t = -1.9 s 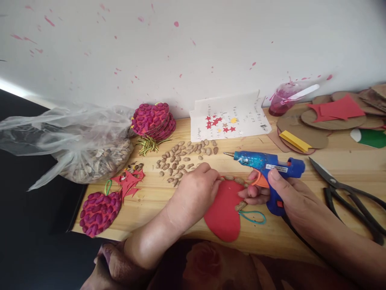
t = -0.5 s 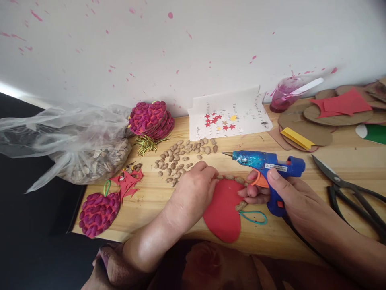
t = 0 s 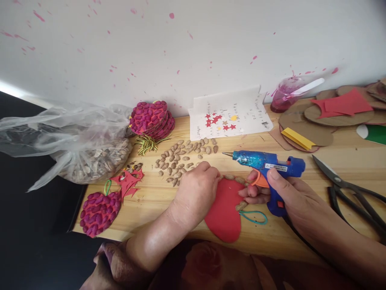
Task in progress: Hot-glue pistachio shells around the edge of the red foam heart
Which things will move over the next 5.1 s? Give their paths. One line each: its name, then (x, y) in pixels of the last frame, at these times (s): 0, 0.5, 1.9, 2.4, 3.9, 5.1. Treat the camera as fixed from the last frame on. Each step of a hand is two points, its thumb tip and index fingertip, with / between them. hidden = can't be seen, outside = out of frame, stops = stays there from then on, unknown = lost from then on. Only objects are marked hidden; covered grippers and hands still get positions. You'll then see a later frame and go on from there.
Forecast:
blue hot glue gun: (270, 168) (270, 167) (270, 167) (272, 166) (278, 163) (286, 186)
left hand: (216, 176)/(217, 180) (216, 177)/(216, 182) (216, 198)/(221, 180) (217, 197)/(220, 178) (183, 156)/(185, 159) (219, 171)/(215, 171)
right hand: (266, 170)/(250, 182) (267, 170)/(251, 182) (263, 169)/(252, 181) (262, 170)/(257, 177) (272, 165)/(259, 175) (277, 191)/(273, 207)

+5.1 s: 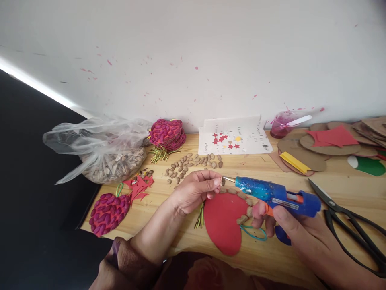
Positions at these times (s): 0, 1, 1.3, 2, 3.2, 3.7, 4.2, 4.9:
blue hot glue gun: (277, 197) (277, 197) (277, 195) (275, 196) (273, 201) (274, 200) (271, 196) (265, 188)
pistachio shell: (223, 181) (223, 182) (222, 182) (222, 181) (219, 178) (219, 178) (215, 180) (215, 192)
left hand: (224, 181)/(220, 182) (224, 182)/(220, 183) (223, 181)/(220, 183) (221, 181)/(218, 182) (219, 178)/(216, 178) (219, 179)/(216, 179) (216, 180)/(213, 179) (211, 194)/(213, 198)
right hand: (270, 201)/(268, 216) (270, 207)/(261, 216) (270, 204)/(260, 214) (268, 204)/(261, 216) (267, 210)/(262, 223) (267, 207)/(262, 221) (265, 204)/(257, 213) (259, 191)/(249, 202)

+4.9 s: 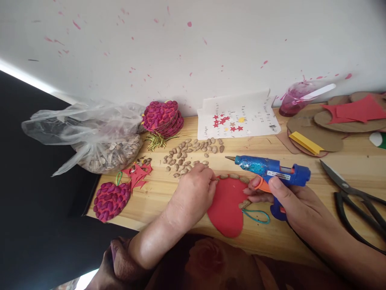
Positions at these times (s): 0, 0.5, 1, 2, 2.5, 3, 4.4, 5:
left hand: (212, 180)/(214, 184) (211, 177)/(213, 183) (211, 177)/(213, 182) (204, 184)/(215, 176) (215, 193)/(223, 176) (214, 192)/(223, 178) (208, 197)/(221, 177) (206, 199)/(221, 177)

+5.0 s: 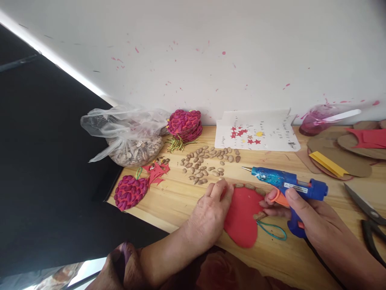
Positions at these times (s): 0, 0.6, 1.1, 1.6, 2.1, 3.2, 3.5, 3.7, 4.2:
blue hot glue gun: (289, 184) (291, 181) (305, 177) (302, 177) (315, 173) (312, 171) (304, 169) (301, 168) (311, 166)
red foam heart: (242, 215) (242, 214) (246, 215) (252, 221) (259, 218) (253, 211) (253, 211) stops
pistachio shell: hidden hidden (230, 187) (240, 192) hidden (258, 191) stops
left hand: (219, 204)/(236, 186) (219, 202)/(236, 186) (228, 214)/(231, 187) (249, 251)/(245, 198) (254, 211)/(268, 185) (236, 207)/(248, 199) (239, 194)/(251, 190) (241, 190)/(254, 187) (224, 170)/(229, 170)
right hand: (281, 186)/(270, 200) (287, 185)/(273, 196) (297, 179)/(276, 186) (295, 180)/(284, 191) (308, 174)/(287, 182) (318, 171)/(290, 181) (312, 169)/(286, 181) (310, 167)/(286, 179) (322, 165)/(292, 173)

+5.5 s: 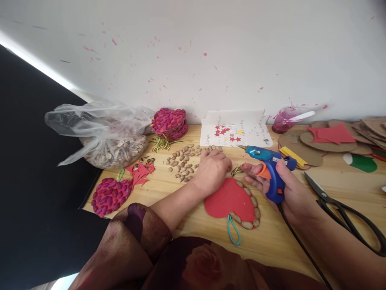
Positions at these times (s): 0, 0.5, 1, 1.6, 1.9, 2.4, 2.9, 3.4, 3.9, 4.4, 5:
left hand: (228, 165)/(228, 171) (225, 165)/(228, 169) (228, 167)/(229, 171) (227, 163)/(228, 167) (221, 156)/(224, 161) (221, 165)/(222, 164) (230, 164)/(227, 163) (226, 164)/(224, 166) (219, 159)/(221, 162) (162, 148)/(164, 150) (134, 162)/(143, 160)

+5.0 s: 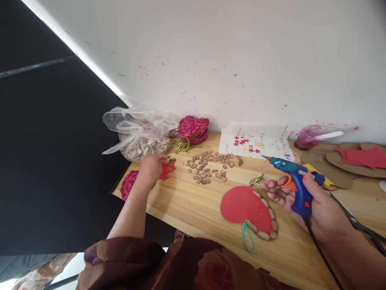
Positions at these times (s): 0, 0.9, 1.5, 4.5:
left hand: (160, 160)/(167, 159) (160, 163)/(167, 162) (164, 159)/(166, 160) (198, 158)/(199, 163)

